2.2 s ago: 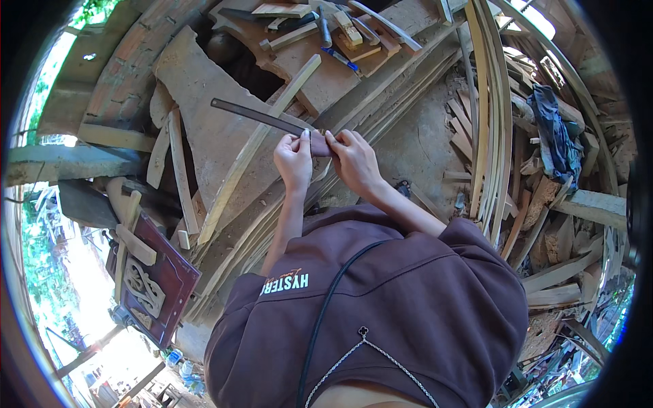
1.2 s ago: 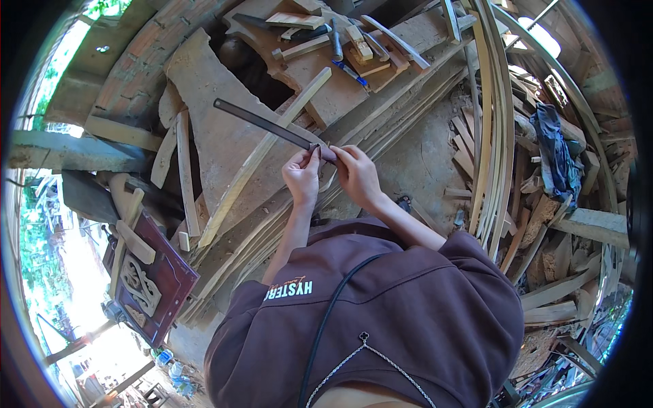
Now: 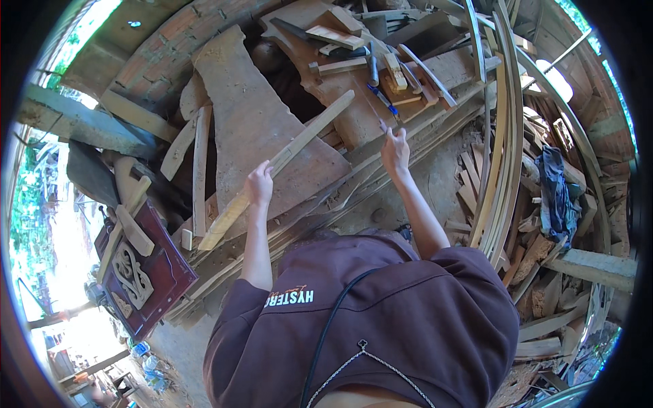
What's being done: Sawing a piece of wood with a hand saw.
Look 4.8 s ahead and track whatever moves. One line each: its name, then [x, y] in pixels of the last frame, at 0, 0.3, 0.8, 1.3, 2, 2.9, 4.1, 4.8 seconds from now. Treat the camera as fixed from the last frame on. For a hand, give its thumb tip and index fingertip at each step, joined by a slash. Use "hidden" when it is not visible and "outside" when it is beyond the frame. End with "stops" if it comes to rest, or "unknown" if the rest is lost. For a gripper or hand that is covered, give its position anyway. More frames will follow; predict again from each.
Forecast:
narrow metal blade with reddish-brown handle: [380, 120] [361, 109] [334, 75] [326, 103] stops
curved pale wooden plank with pencil marks: [273, 166] [269, 168] [275, 160] [274, 164] [272, 156] [284, 158] [289, 156] [289, 157]
hand saw with black and white handle: [316, 42] [316, 42] [316, 42] [316, 42] [317, 23] [330, 164] [334, 179] [328, 162]
left hand: [270, 168]/[268, 162] [267, 172]/[265, 166] [276, 163]/[271, 156] [277, 173]/[268, 160] [267, 164]/[244, 153] [300, 159]/[281, 143] [292, 136]/[268, 130] [290, 137]/[267, 130]
right hand: [388, 138]/[388, 131] [377, 133]/[379, 130] [376, 105]/[379, 101] [328, 56]/[339, 47] [319, 31]/[338, 36] [352, 221]/[355, 219] [352, 238]/[356, 236] [345, 219]/[349, 219]

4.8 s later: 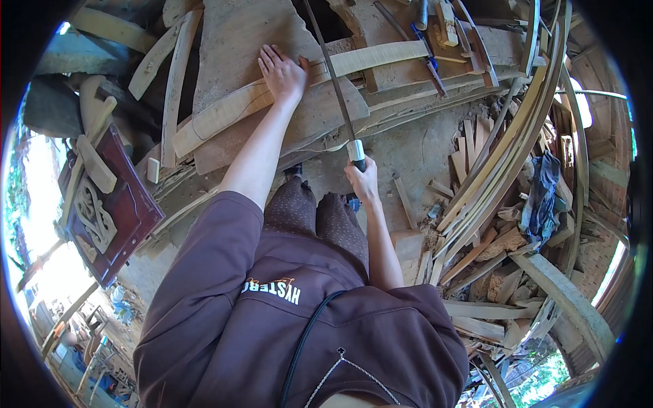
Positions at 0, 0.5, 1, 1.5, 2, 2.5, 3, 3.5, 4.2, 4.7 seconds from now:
hand saw with black and white handle: [340, 97] [334, 85] [332, 89] [331, 93] [333, 122] [334, 118] [332, 123] [330, 115] [331, 123] [331, 113]
right hand: [347, 169]/[350, 168] [342, 155]/[345, 156] [337, 150]/[340, 151] [331, 148]/[335, 148] [334, 192]/[335, 184] [336, 182]/[336, 179] [333, 186]/[334, 179] [331, 181]/[332, 176] [332, 185]/[333, 174] [328, 170]/[331, 169]

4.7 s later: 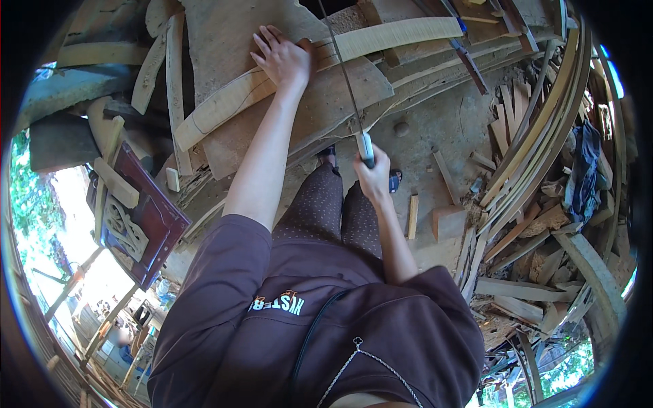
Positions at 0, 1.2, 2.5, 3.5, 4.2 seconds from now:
hand saw with black and white handle: [351, 94] [357, 80] [362, 76] [365, 103] [367, 88]
right hand: [355, 161]/[358, 158] [357, 141]/[362, 142] [360, 143]/[360, 143] [363, 182]/[365, 183] [360, 162]/[363, 162]

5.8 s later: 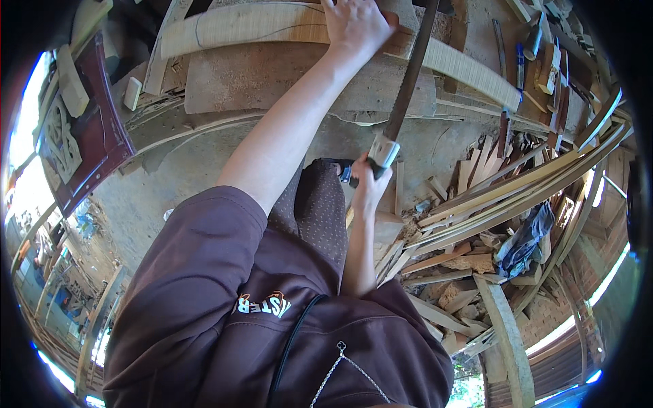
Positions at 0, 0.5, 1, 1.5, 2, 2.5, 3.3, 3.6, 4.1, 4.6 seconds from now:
narrow metal blade with reddish-brown handle: [504, 76] [504, 76] [504, 76] [504, 76] [504, 76] [483, 144] [533, 10] [521, 1] [525, 6] [525, 6]
curved pale wooden plank with pencil marks: [352, 30] [352, 39] [364, 33] [374, 40] [373, 35] [372, 39] [372, 47] [354, 41] [358, 41] [365, 41]
hand saw with black and white handle: [405, 92] [407, 89] [406, 72] [440, 25] [426, 17] [426, 17] [426, 17] [426, 17] [427, 21] [435, 61]
left hand: [385, 12]/outside [381, 19]/outside [372, 13]/outside [384, 8]/outside [401, 26]/outside unknown
right hand: [365, 160]/[365, 158] [366, 151]/[369, 152] [373, 134]/[381, 132] [404, 72]/[437, 95] [473, 115]/[482, 118] [466, 175]/[457, 180] [519, 23]/[512, 27] [499, 19]/[515, 33] [412, 108]/[443, 105] [401, 130]/[408, 128]

